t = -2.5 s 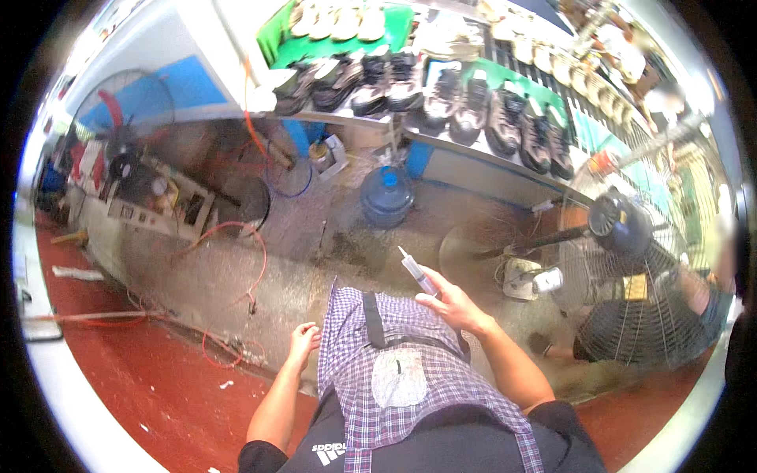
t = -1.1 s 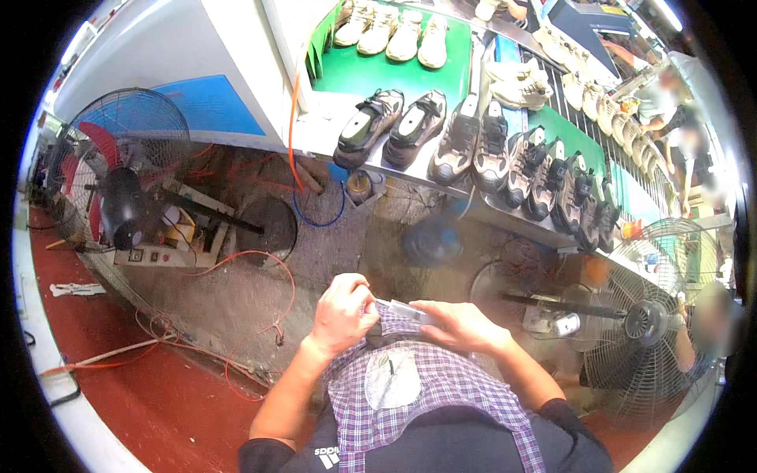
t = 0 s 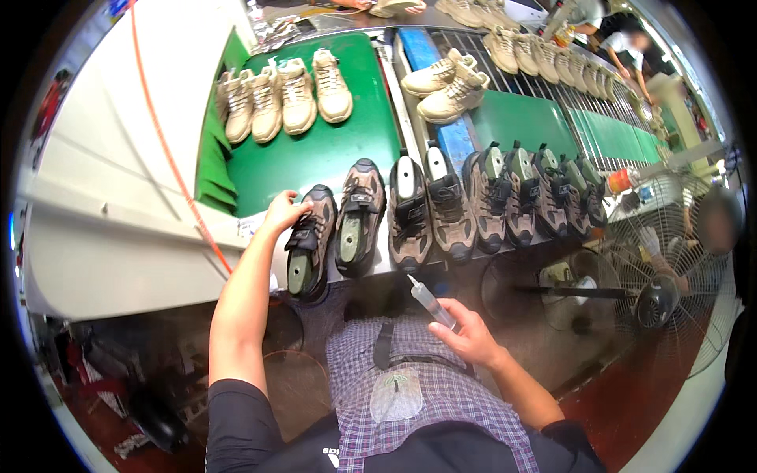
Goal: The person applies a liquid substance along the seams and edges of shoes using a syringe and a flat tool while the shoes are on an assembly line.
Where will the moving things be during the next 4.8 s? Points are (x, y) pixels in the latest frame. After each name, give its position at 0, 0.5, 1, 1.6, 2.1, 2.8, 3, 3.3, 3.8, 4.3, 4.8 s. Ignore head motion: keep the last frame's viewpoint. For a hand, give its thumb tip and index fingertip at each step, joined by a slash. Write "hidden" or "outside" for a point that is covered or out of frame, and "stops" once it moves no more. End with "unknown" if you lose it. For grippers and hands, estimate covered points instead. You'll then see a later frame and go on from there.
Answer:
clear plastic syringe: (433, 305) (414, 304) (380, 276) (419, 264) (393, 244) (386, 239) (388, 240) (386, 242) (395, 237) (385, 268) (376, 323)
brown and black hiking shoe: (309, 241) (311, 245) (277, 254) (346, 301) (345, 301) (338, 302) (339, 303) (339, 303) (337, 296) (282, 259) (312, 210)
left hand: (312, 205)/(292, 195) (325, 211)/(309, 199) (255, 225)/(259, 196) (303, 243)/(347, 214) (316, 248)/(345, 212) (316, 252)/(345, 208) (315, 252)/(346, 208) (313, 252)/(346, 209) (308, 243)/(340, 208) (271, 230)/(272, 202) (321, 174)/(296, 152)
right hand: (431, 329)/(431, 307) (405, 325)/(413, 302) (376, 311)/(386, 264) (445, 311)/(429, 250) (442, 300)/(400, 238) (445, 306)/(399, 235) (447, 309)/(400, 238) (443, 311)/(396, 241) (451, 302)/(404, 233) (426, 310)/(386, 254) (387, 360)/(386, 322)

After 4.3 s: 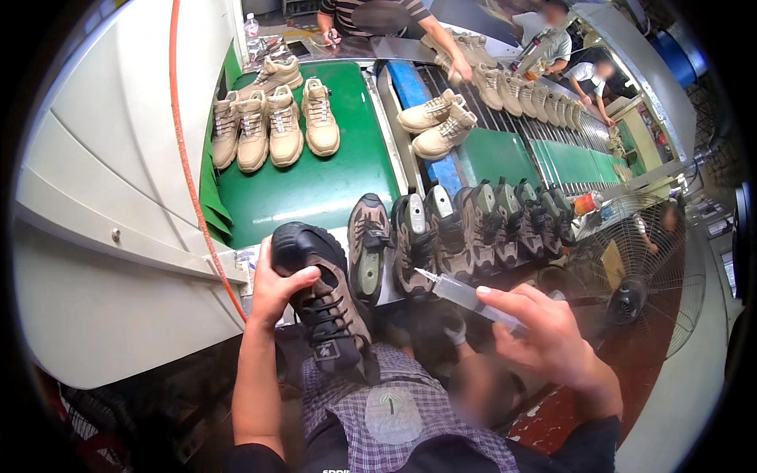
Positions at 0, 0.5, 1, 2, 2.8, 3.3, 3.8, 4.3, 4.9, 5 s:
clear plastic syringe: (471, 299) (432, 349) (408, 407) (320, 389) (313, 399) (305, 394) (255, 402) (194, 420) (182, 410) (180, 410)
brown and black hiking shoe: (325, 298) (318, 244) (293, 249) (282, 276) stops
left hand: (319, 269)/(303, 237) (328, 207)/(299, 183) (291, 198)/(280, 196) (326, 439)/(322, 432) (317, 441)/(314, 436) (314, 440)/(312, 435) (309, 434)/(309, 432) (313, 445)/(314, 442) stops
right hand: (500, 327)/(484, 288) (448, 378)/(440, 347) (415, 427)/(414, 402) (324, 398)/(326, 384) (320, 407)/(318, 391) (313, 404)/(309, 389) (267, 410)/(259, 395) (207, 429)/(192, 413) (199, 420)/(182, 404) (196, 422)/(180, 404)

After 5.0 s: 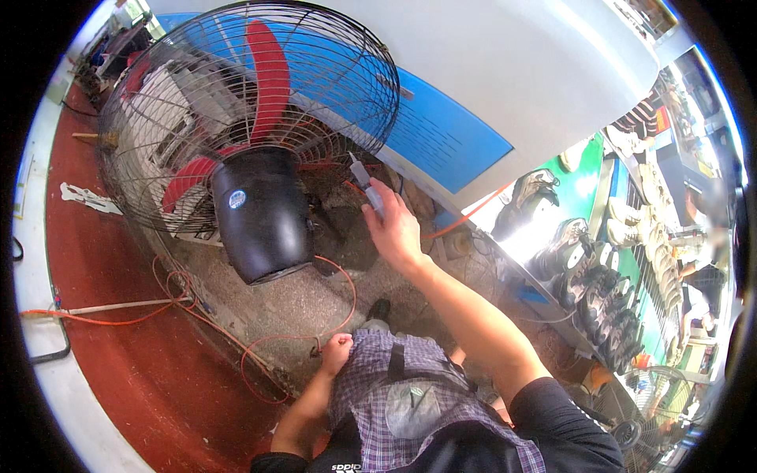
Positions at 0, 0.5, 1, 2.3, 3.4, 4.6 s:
clear plastic syringe: (368, 184) (363, 191) (379, 189) (490, 309) (393, 157) (415, 210)
left hand: (348, 339)/(348, 337) (348, 340)/(349, 338) (349, 338)/(348, 335) (449, 304)/(455, 300) (353, 403)/(351, 393) (355, 342)/(350, 340)
right hand: (368, 209)/(376, 180) (371, 218)/(372, 187) (383, 215)/(387, 186) (490, 339)/(501, 307) (400, 180)/(403, 153) (431, 234)/(431, 203)

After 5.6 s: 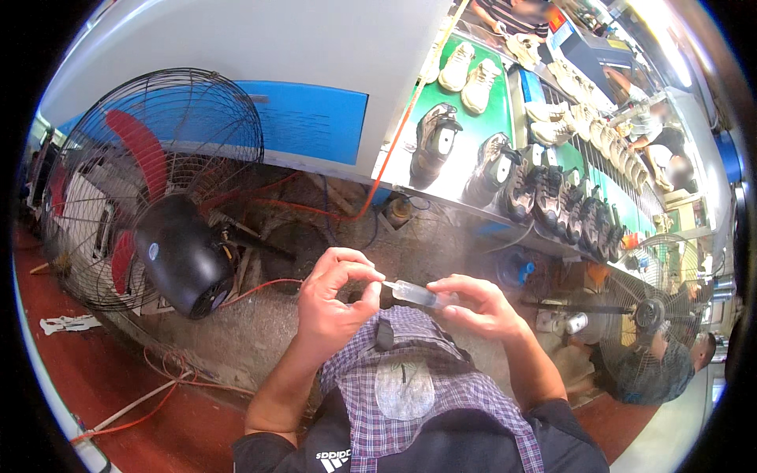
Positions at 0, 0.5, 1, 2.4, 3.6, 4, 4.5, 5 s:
clear plastic syringe: (420, 296) (423, 300) (433, 306) (536, 238) (553, 170) (598, 154) (611, 155) (604, 142)
brown and black hiking shoe: (433, 145) (433, 145) (433, 145) (433, 145) (482, 121) (545, 156) (562, 168) (561, 161)
left hand: (373, 287)/(376, 278) (369, 291)/(369, 286) (380, 297)/(384, 291) (445, 99)/(423, 84) (470, 77)/(472, 86) (535, 99)/(541, 122) (563, 120)/(563, 140) (563, 116)/(564, 137)
right hand: (444, 312)/(429, 286) (446, 317)/(431, 291) (455, 323)/(441, 296) (543, 257)/(540, 238) (558, 188)/(557, 166) (605, 175)/(605, 147) (622, 178)/(619, 151) (619, 166)/(613, 141)

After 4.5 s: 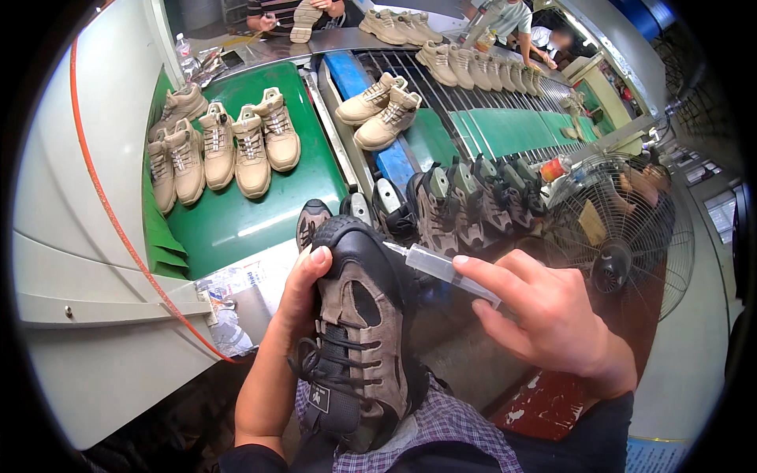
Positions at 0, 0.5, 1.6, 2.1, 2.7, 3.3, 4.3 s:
clear plastic syringe: (447, 271) (419, 257) (408, 254) (407, 256) (409, 264) (412, 269) (362, 277)
brown and black hiking shoe: (362, 331) (354, 327) (349, 323) (348, 324) (346, 324) (346, 321) (324, 333)
left hand: (321, 248)/(357, 239) (316, 244)/(354, 236) (305, 239)/(346, 231) (304, 241)/(344, 233) (302, 242)/(341, 232) (298, 239)/(336, 228) (243, 262)/(288, 245)
right hand: (486, 304)/(464, 259) (471, 294)/(440, 248) (460, 297)/(427, 256) (464, 297)/(424, 252) (461, 303)/(426, 259) (461, 306)/(430, 265) (415, 320)/(375, 275)

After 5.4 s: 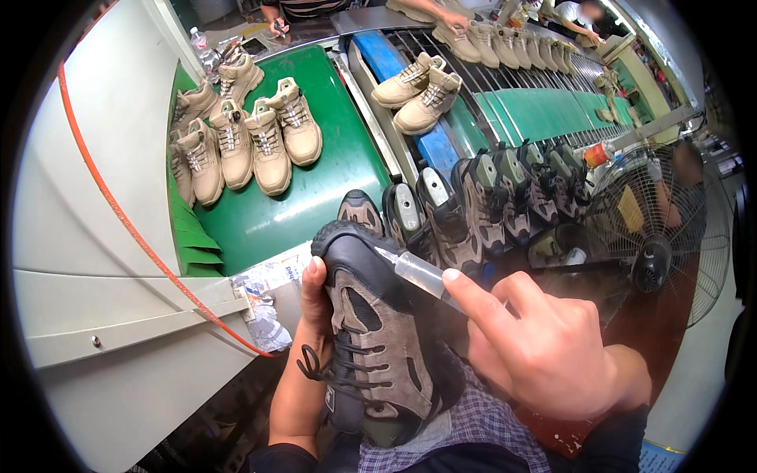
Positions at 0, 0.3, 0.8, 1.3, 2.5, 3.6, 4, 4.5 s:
clear plastic syringe: (434, 280) (443, 258) (465, 273) (511, 272) (482, 341) (485, 345) (460, 362) (436, 368)
brown and black hiking shoe: (378, 333) (381, 331) (391, 330) (345, 354) (373, 395) (389, 410) (388, 420) (388, 421)
left hand: (313, 257)/(362, 237) (314, 255)/(362, 234) (329, 287)/(387, 266) (352, 330)/(368, 280) (381, 388)/(365, 349) (412, 349)/(406, 360) (418, 358)/(409, 367) (421, 361)/(408, 365)
right hand: (491, 327)/(461, 277) (496, 306)/(468, 249) (480, 305)/(476, 259) (528, 312)/(526, 266) (511, 362)/(488, 325) (515, 354)/(488, 330) (505, 363)/(465, 347) (492, 370)/(452, 349)

